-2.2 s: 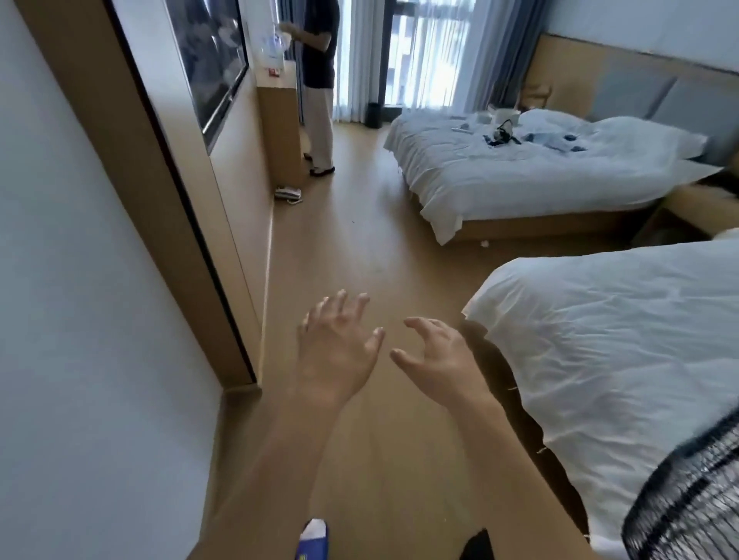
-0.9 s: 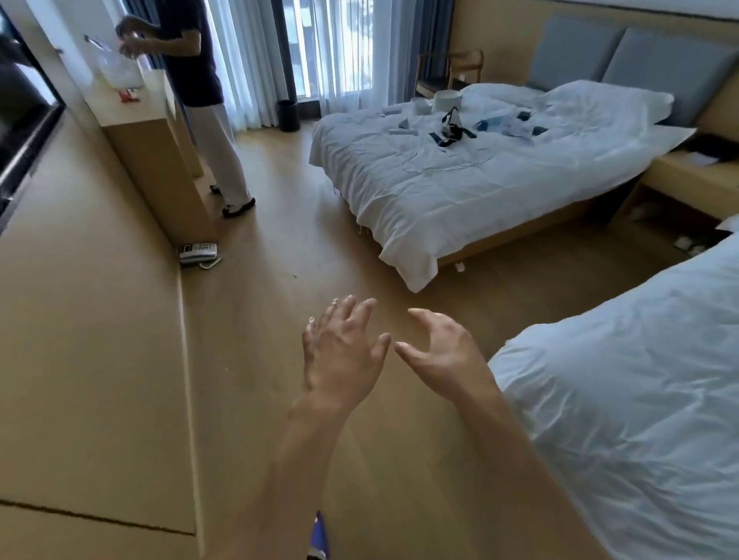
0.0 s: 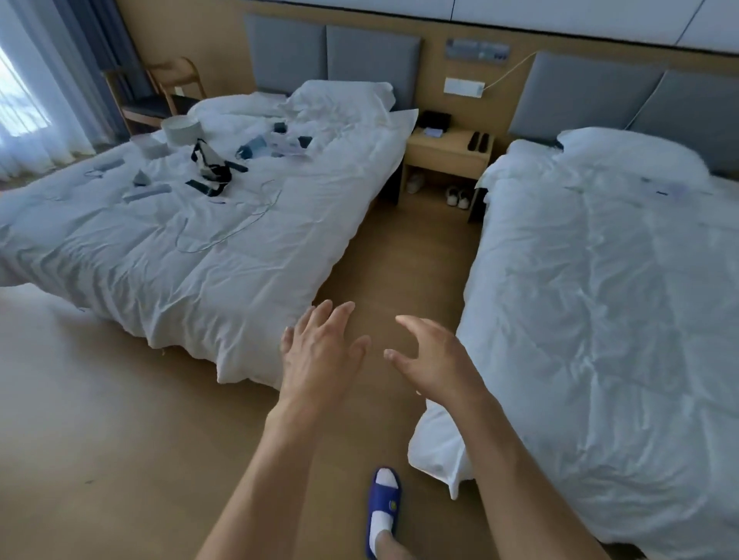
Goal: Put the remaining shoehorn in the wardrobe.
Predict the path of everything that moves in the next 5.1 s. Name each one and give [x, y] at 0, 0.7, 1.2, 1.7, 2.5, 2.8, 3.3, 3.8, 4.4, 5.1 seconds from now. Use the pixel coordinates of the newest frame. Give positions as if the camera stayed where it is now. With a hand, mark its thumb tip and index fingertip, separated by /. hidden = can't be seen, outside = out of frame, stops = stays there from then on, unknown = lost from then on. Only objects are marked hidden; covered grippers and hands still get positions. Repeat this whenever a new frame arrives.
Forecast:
black shoehorn: [473, 141] [473, 141] [473, 141] [473, 141] [473, 141] [473, 141] [473, 141] [473, 141] [475, 140] [487, 128]
black shoehorn: [484, 142] [484, 142] [484, 142] [484, 142] [484, 142] [484, 142] [484, 142] [484, 142] [485, 142] [500, 132]
left hand: [363, 332]/[349, 297] [388, 175]/[379, 158] [417, 133]/[416, 120] [433, 116]/[434, 107] [457, 94]/[456, 89] [464, 89]/[464, 85] [470, 98]/[470, 96] [475, 127]/[470, 129] [472, 145]/[468, 144] [478, 134]/[478, 132]
right hand: [385, 348]/[398, 313] [400, 190]/[409, 176] [428, 140]/[439, 132] [443, 123]/[453, 119] [466, 96]/[472, 93] [473, 94]/[478, 94] [479, 104]/[485, 105] [485, 133]/[486, 138] [484, 148]/[487, 148] [493, 138]/[495, 140]

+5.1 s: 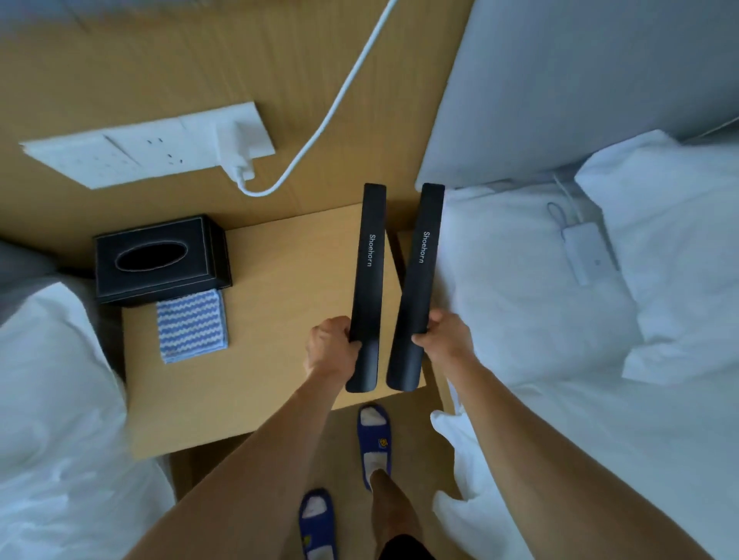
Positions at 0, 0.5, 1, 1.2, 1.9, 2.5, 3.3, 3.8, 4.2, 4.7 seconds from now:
black shoehorn: [368, 286] [465, 169] hidden hidden hidden hidden hidden hidden hidden hidden
black shoehorn: [418, 286] [554, 232] hidden hidden hidden hidden hidden hidden hidden hidden
left hand: [354, 342]/[352, 341] [410, 293]/[407, 275] unknown
right hand: [411, 338]/[417, 326] [515, 340]/[518, 315] unknown

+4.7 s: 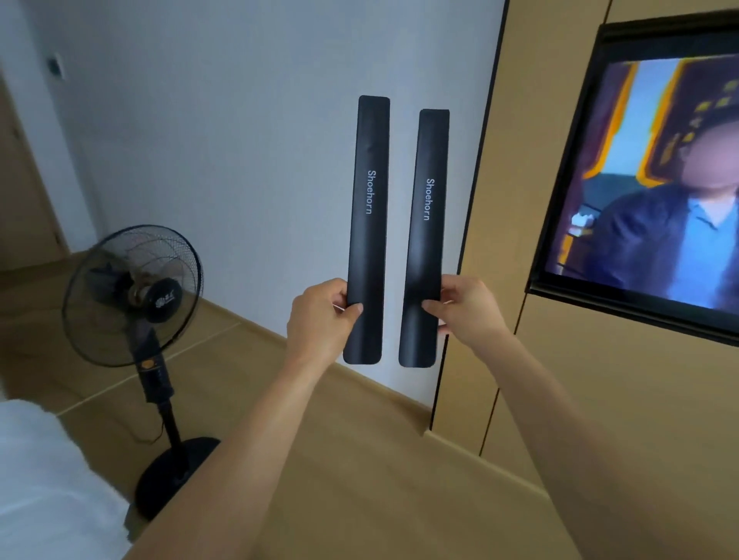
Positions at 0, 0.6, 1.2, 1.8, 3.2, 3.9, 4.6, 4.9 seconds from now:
black shoehorn: [368, 230] [341, 201] [306, 186] [256, 169] [163, 131] [122, 135] [70, 134] [44, 128]
black shoehorn: [425, 238] [372, 205] [331, 187] [279, 174] [178, 133] [134, 136] [82, 136] [58, 130]
left hand: [356, 305]/[352, 308] [340, 249]/[339, 247] [310, 221]/[308, 220] [260, 196]/[258, 195] [167, 152]/[168, 149] [126, 152]/[126, 148] [76, 150]/[75, 148] [51, 144]/[49, 142]
right hand: [428, 303]/[421, 289] [379, 246]/[372, 238] [339, 218]/[333, 211] [287, 197]/[282, 192] [185, 151]/[182, 145] [139, 151]/[136, 145] [90, 149]/[86, 146] [65, 144]/[62, 141]

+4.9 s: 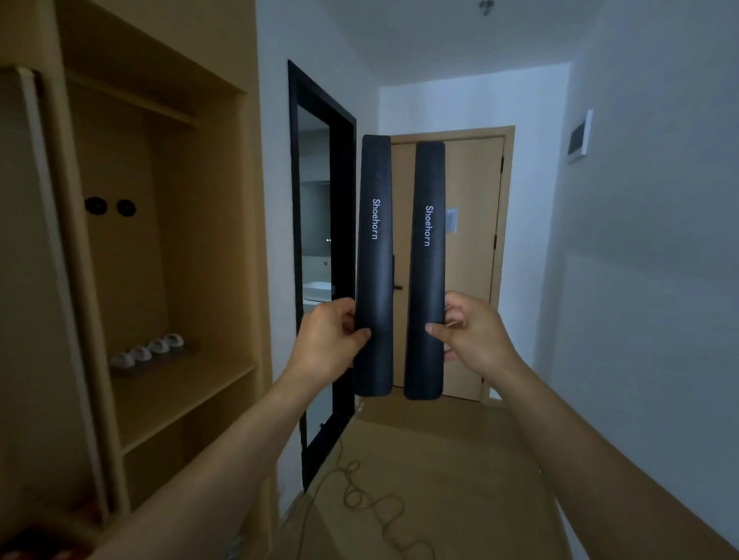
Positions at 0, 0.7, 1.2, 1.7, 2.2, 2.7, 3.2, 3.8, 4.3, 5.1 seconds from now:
black shoehorn: [374, 266] [315, 257] [237, 263] [182, 250] [140, 252] [126, 250] [112, 241] [103, 223] stops
black shoehorn: [426, 270] [346, 255] [263, 262] [210, 250] [166, 251] [150, 248] [145, 245] [144, 236] [137, 231] [131, 222]
left hand: [367, 330]/[368, 318] [314, 293]/[316, 286] [241, 295]/[239, 291] [186, 280]/[187, 276] [146, 281]/[150, 278] [129, 277]/[132, 275] [117, 268]/[117, 266] [106, 247]/[104, 251] [97, 247]/[98, 252] [98, 247]/[97, 251]
right hand: [428, 325]/[425, 311] [348, 285]/[345, 279] [267, 288]/[264, 281] [213, 273]/[209, 266] [170, 274]/[167, 268] [151, 269]/[152, 261] [146, 265]/[147, 258] [147, 256]/[144, 249] [141, 251]/[139, 247] [136, 246]/[141, 243]

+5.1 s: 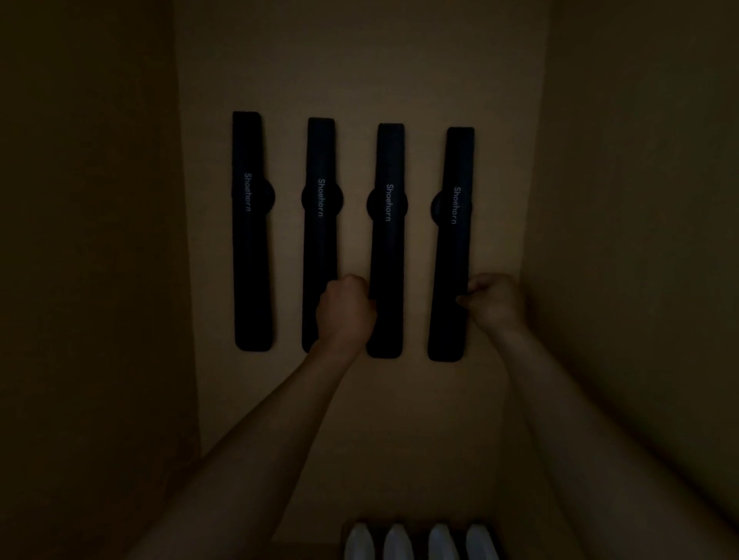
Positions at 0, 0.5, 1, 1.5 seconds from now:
left hand: [365, 299]/[363, 308] [348, 297]/[350, 308] [300, 288]/[295, 295] [289, 305]/[296, 312]
right hand: [457, 302]/[463, 297] [457, 300]/[465, 297] [460, 289]/[481, 275] [475, 292]/[491, 280]

